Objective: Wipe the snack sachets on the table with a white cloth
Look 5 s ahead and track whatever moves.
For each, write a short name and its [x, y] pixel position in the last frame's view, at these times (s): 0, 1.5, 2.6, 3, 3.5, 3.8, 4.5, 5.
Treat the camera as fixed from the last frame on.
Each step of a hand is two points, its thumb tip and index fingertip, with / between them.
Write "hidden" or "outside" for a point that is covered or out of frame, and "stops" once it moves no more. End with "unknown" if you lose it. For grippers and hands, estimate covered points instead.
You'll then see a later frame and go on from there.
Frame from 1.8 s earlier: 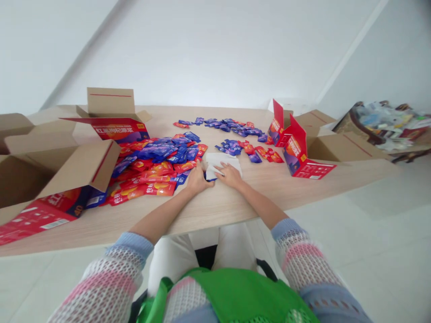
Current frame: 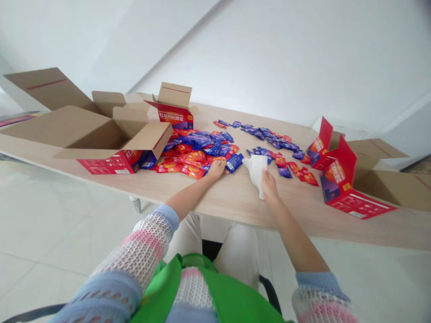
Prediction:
white cloth: [257, 172] [253, 177] [256, 180] [258, 177] [266, 161] [275, 154] [273, 157] [263, 163]
purple snack sachet: hidden hidden [265, 155] [264, 155] [247, 172] stops
right hand: [266, 168]/[258, 168] [230, 181]/[241, 170] [238, 180]/[245, 178] [239, 176]/[246, 176] [265, 159]/[270, 162] [274, 155]/[278, 157] [269, 159]/[273, 159] [260, 161]/[265, 162]

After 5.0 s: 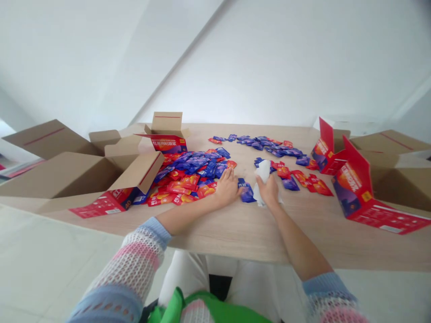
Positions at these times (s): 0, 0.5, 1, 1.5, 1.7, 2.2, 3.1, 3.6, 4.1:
white cloth: [262, 178] [260, 178] [244, 182] [251, 185] [251, 187] [246, 193] [241, 192] [253, 180] [244, 190]
purple snack sachet: [246, 192] [243, 199] [241, 200] [242, 203] [244, 205] [248, 209] [243, 206] [244, 199] [243, 205]
left hand: [243, 189]/[238, 177] [244, 204]/[244, 187] [243, 206]/[241, 185] [240, 211]/[235, 181] [242, 208]/[234, 179] [238, 210]/[234, 178] [241, 213]/[233, 175] [242, 210]/[230, 173] [241, 207]/[230, 174]
right hand: [258, 177]/[265, 176] [253, 178]/[260, 176] [242, 190]/[246, 183] [246, 197]/[242, 188] [251, 205]/[244, 192] [249, 209]/[242, 197] [242, 207]/[233, 198] [253, 191]/[250, 184] [246, 209]/[236, 197]

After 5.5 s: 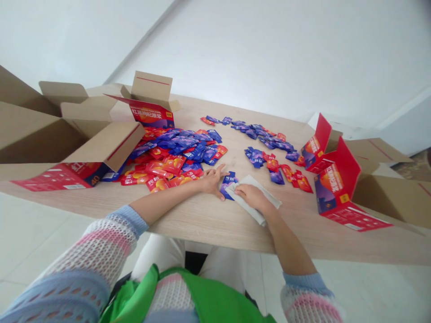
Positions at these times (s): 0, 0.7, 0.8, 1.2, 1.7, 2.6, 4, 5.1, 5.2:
white cloth: [255, 195] [259, 194] [254, 194] [249, 198] [256, 187] [258, 185] [261, 188] [250, 184] [249, 187]
left hand: [226, 201]/[227, 165] [225, 201]/[229, 170] [225, 201]/[228, 168] [225, 201]/[227, 165] [223, 201]/[227, 166] [223, 199]/[227, 166] [220, 202]/[231, 174] [221, 204]/[224, 163] [223, 203]/[224, 163]
right hand: [235, 190]/[236, 195] [245, 184]/[244, 177] [243, 183]/[241, 177] [232, 190]/[225, 185] [245, 181]/[238, 173] [242, 182]/[236, 173] [245, 186]/[238, 179] [239, 185]/[232, 178] [236, 189]/[227, 183]

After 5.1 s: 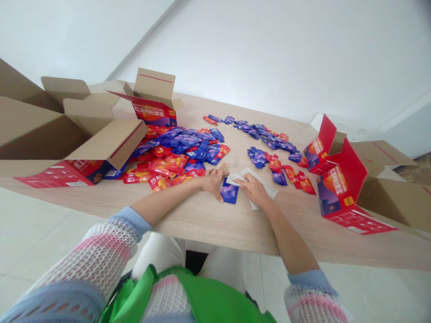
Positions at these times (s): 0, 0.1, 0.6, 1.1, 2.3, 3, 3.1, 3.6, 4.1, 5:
white cloth: [253, 185] [252, 187] [251, 198] [254, 189] [252, 190] [250, 205] [249, 206] [248, 189] [239, 195] [250, 198]
right hand: [242, 185]/[235, 178] [239, 189]/[230, 183] [243, 206]/[231, 208] [248, 187]/[239, 182] [246, 186]/[237, 179] [240, 212]/[228, 211] [239, 212]/[228, 212] [243, 188]/[233, 182] [236, 199]/[226, 200] [246, 201]/[233, 193]

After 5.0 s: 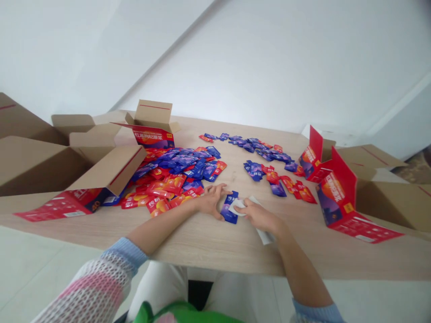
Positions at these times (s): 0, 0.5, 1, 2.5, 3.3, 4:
white cloth: [251, 214] [245, 219] [246, 210] [257, 208] [253, 199] [251, 195]
purple snack sachet: [230, 208] [231, 202] [229, 209] [232, 206] [237, 194] [235, 188]
left hand: [223, 223]/[232, 191] [223, 221]/[231, 186] [222, 218]/[226, 180] [223, 218]/[228, 181] [221, 193]/[215, 176] [228, 194]/[232, 194]
right hand: [247, 217]/[233, 210] [237, 225]/[225, 222] [237, 209]/[228, 201] [246, 203]/[237, 195] [251, 197]/[238, 192] [251, 190]/[246, 179]

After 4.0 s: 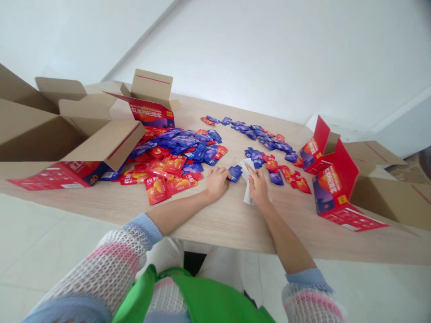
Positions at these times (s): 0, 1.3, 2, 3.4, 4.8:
white cloth: [250, 181] [254, 189] [256, 185] [261, 184] [251, 184]
left hand: [227, 179]/[230, 178] [229, 186]/[226, 188] [226, 180]/[228, 184] stops
right hand: [250, 176]/[247, 165] [238, 186]/[229, 179] [244, 182]/[238, 173] [248, 179]/[241, 172] [240, 183]/[234, 175]

